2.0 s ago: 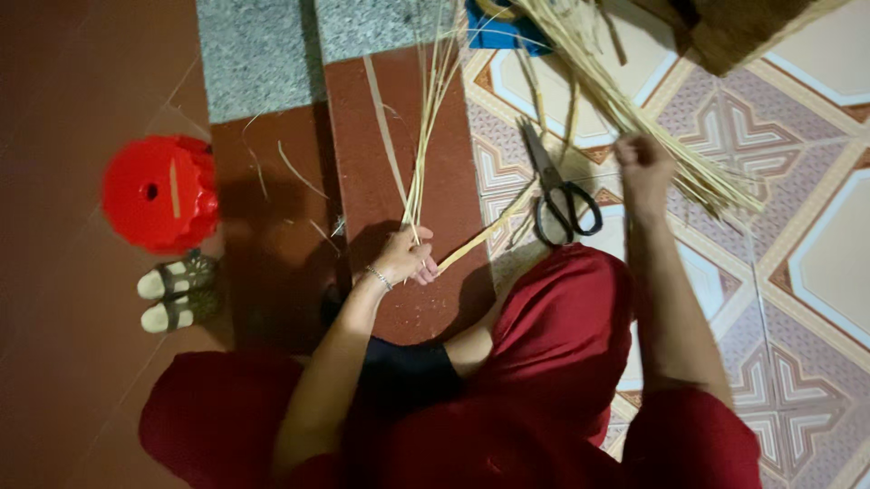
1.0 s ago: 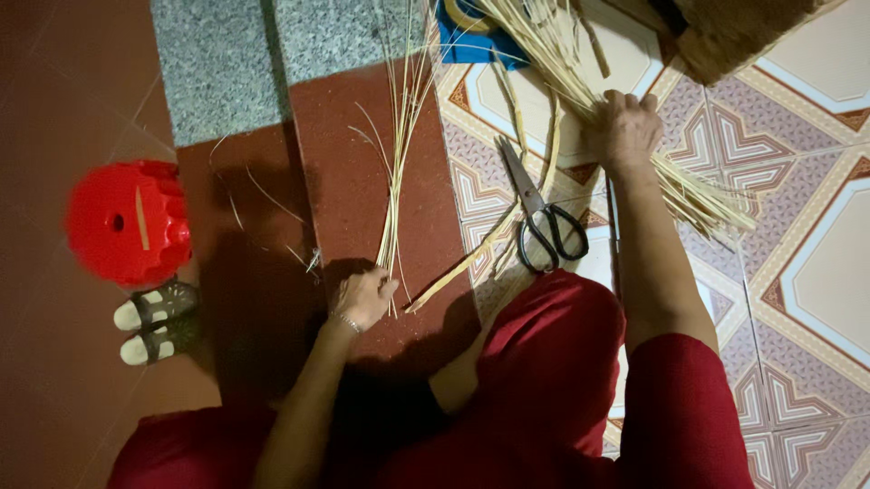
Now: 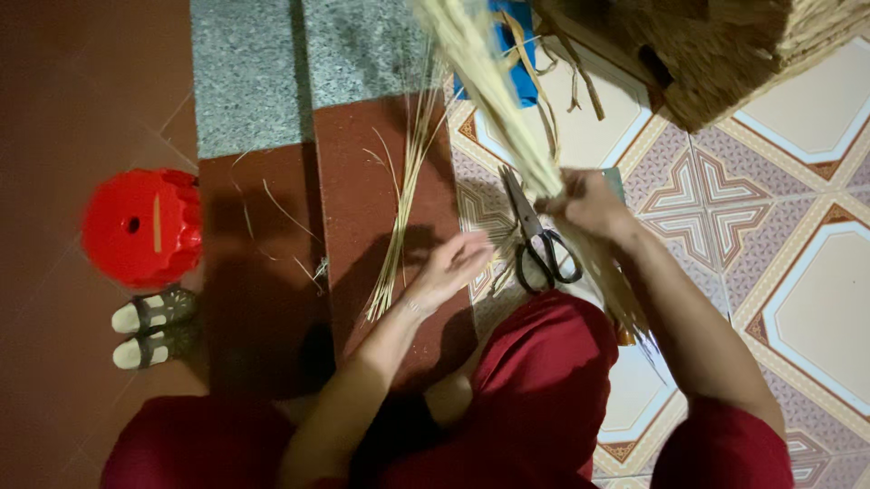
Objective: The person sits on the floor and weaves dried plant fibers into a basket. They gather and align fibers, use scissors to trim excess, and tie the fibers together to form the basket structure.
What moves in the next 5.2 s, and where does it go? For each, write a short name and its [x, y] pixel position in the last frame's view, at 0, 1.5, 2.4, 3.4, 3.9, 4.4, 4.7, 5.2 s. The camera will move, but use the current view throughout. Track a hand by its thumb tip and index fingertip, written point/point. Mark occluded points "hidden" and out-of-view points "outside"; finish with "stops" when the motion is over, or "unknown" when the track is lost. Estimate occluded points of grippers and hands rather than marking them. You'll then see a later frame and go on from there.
thick bundle of pale fibers: [541, 177] [174, 118] [401, 187] [427, 232] [392, 195] [408, 215] [397, 195] [417, 205]
thin pale tying strand: hidden [427, 146] [360, 192] [396, 233] [337, 195] [365, 219] [378, 227] [389, 225]
left hand: [485, 256]/[486, 237] [209, 114]/[239, 125] [379, 214]/[380, 209] [392, 241]/[389, 247] [363, 201]/[365, 230] [375, 215]/[378, 246] [366, 200]/[360, 217] [391, 238]/[394, 217]
right hand: [550, 207]/[548, 197] [445, 165]/[441, 152] [398, 219]/[389, 216] [401, 217]/[401, 216] [385, 244]/[383, 239] [401, 224]/[386, 225] [392, 248]/[383, 240] [398, 231]/[405, 253]

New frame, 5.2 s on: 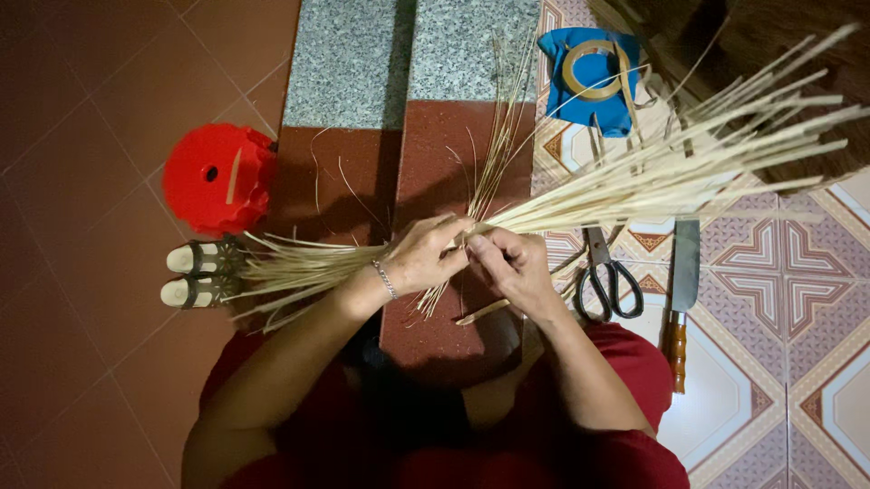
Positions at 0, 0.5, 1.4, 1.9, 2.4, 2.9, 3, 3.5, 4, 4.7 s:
thick bundle of pale fibers: [510, 221] [509, 192] [537, 182] [535, 175] [532, 175] [537, 159] [530, 158] [536, 151] [534, 165] [513, 210]
left hand: [467, 246]/[475, 227] [478, 208]/[483, 210] [494, 199]/[487, 207] [498, 213]/[500, 208] [484, 214]/[498, 189] [485, 197]/[474, 186] [479, 197]/[469, 184] [508, 180]/[512, 177] [506, 207]/[526, 204] [463, 267]/[455, 264]
right hand: [478, 241]/[478, 264] [476, 232]/[487, 194] [501, 212]/[495, 202] [508, 207]/[504, 194] [501, 210]/[494, 201] [508, 186]/[506, 165] [504, 186]/[499, 163] [514, 167]/[513, 152] [500, 201]/[504, 173] [494, 238]/[483, 216]

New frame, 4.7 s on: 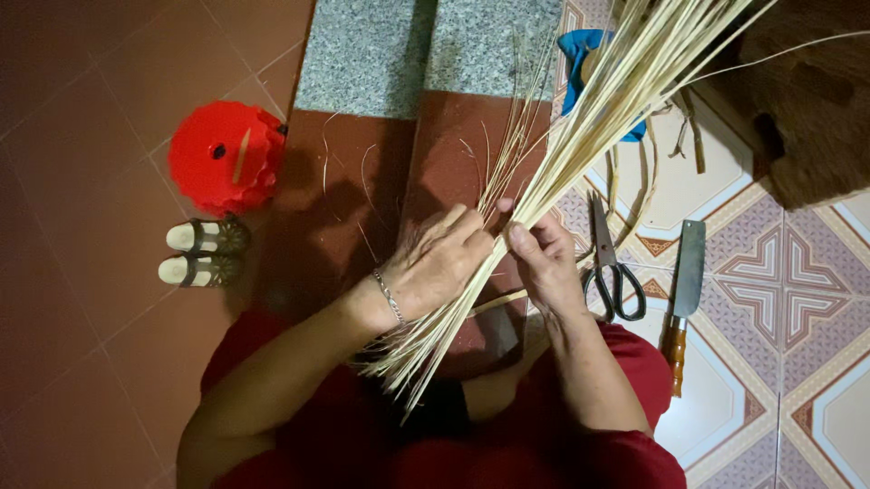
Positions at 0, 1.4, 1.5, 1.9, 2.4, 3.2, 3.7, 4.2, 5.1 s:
thick bundle of pale fibers: [534, 204] [527, 206] [491, 175] [420, 168] outside [833, 338] stops
thin bundle of pale fibers: [498, 183] [498, 183] [498, 183] [498, 183] [489, 207] [473, 183] [441, 163] [461, 165] [492, 153]
flat tan fiber strip: [680, 136] [680, 136] [680, 136] [680, 136] [680, 136] [680, 136] [687, 135] [674, 147] [470, 160]
left hand: [485, 255]/[477, 252] [496, 267]/[494, 247] [480, 233]/[479, 228] [443, 184]/[455, 175] [479, 247]/[450, 222] [458, 241]/[457, 245] [420, 226]/[440, 228] [455, 220]/[469, 221] [471, 218]/[473, 214]
right hand: [515, 230]/[504, 208] [523, 230]/[527, 193] [501, 246]/[519, 186] [418, 307]/[419, 285] outside [762, 321]/[780, 316] [670, 166]/[681, 142] [675, 172]/[671, 174] [510, 234]/[504, 235]

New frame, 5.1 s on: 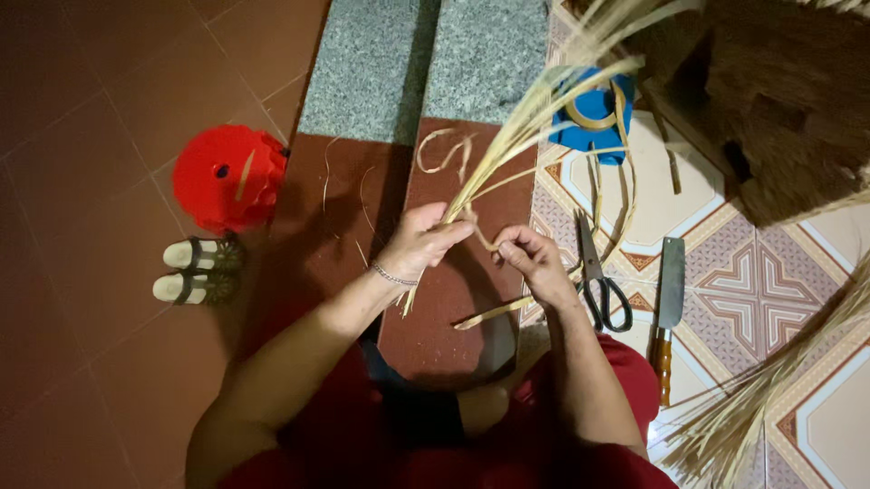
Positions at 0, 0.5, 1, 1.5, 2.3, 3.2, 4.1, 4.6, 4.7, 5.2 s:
thin bundle of pale fibers: [485, 170] [500, 180] [504, 205] [518, 224] [389, 124] [435, 155] [444, 142] [460, 159] [460, 158] [472, 161]
black-handled scissors: [593, 268] [593, 268] [593, 268] [593, 268] [593, 268] [592, 281] [534, 310] [493, 286] [498, 283] [570, 264]
flat tan fiber strip: [465, 177] [486, 179] [513, 190] [529, 211] [456, 187] [446, 214] [457, 190] [454, 202] [452, 199] [463, 201]
narrow split-off fiber strip: hidden hidden hidden hidden [657, 237] [649, 188] stops
left hand: [466, 229]/[468, 226] [475, 236]/[471, 237] [470, 246]/[468, 249] [474, 258]/[472, 259] [382, 178]/[382, 182] [411, 203]/[409, 209] [430, 188]/[425, 193] [438, 204]/[433, 208] [436, 203]/[431, 207] [449, 210]/[444, 213]
right hand: [502, 246]/[497, 248] [484, 253]/[481, 249] [485, 253]/[486, 252] [486, 268]/[480, 267] [731, 252]/[728, 226] [589, 297]/[608, 296] [581, 316]/[520, 313] [530, 280]/[471, 289] [530, 279]/[478, 288] [563, 268]/[576, 265]

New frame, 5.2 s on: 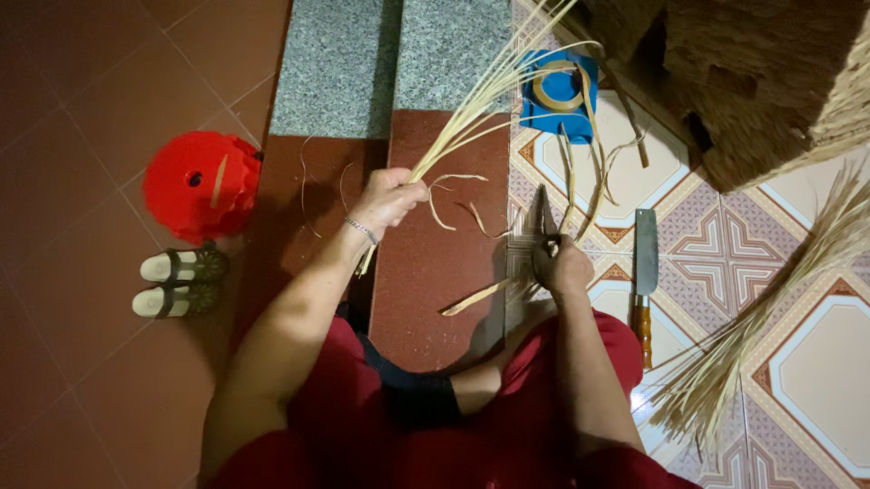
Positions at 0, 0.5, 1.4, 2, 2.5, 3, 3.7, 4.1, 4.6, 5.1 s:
thin bundle of pale fibers: [443, 141] [481, 151] [487, 183] [504, 198] [509, 195] [513, 206] [503, 196] [511, 210] [493, 187] [519, 231]
flat tan fiber strip: [438, 182] [463, 199] [464, 234] [483, 233] [490, 228] [483, 234] [479, 226] [470, 228] [453, 217] [475, 224]
left hand: [425, 193]/[421, 197] [452, 209]/[447, 212] [455, 231]/[451, 238] [453, 226]/[458, 234] [456, 222]/[457, 212] [459, 233]/[457, 233] [454, 220]/[456, 219] [462, 224]/[460, 212] [446, 209]/[445, 208] [466, 238]/[464, 239]
right hand: [541, 244]/[553, 241] [511, 230]/[511, 221] [464, 224]/[461, 224] [485, 222]/[482, 223] [490, 226]/[484, 194] [479, 222]/[472, 225] [489, 215]/[483, 211] [470, 224]/[468, 222] [466, 240]/[462, 232] [475, 220]/[483, 222]

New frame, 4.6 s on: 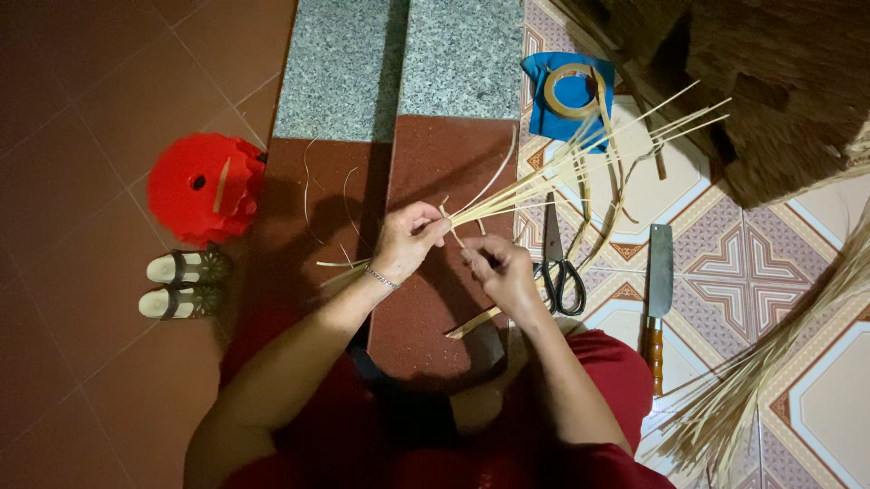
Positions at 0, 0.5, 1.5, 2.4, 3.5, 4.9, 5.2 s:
thin bundle of pale fibers: [498, 202] [523, 251] [496, 194] [503, 215] [504, 217] [501, 204] [497, 202]
flat tan fiber strip: [454, 234] [477, 243] [448, 235] [464, 226] [470, 231] [459, 232] [457, 233]
left hand: [448, 225]/[446, 223] [467, 256]/[466, 257] [447, 227]/[447, 233] [449, 240]/[449, 234] [460, 235]/[457, 231] [435, 224]/[433, 227] [436, 223]/[436, 225]
right hand: [467, 258]/[463, 249] [477, 240]/[485, 242] [474, 241]/[477, 229] [461, 252]/[456, 239] [471, 241]/[473, 234] [480, 240]/[483, 248] [478, 239]/[477, 244]

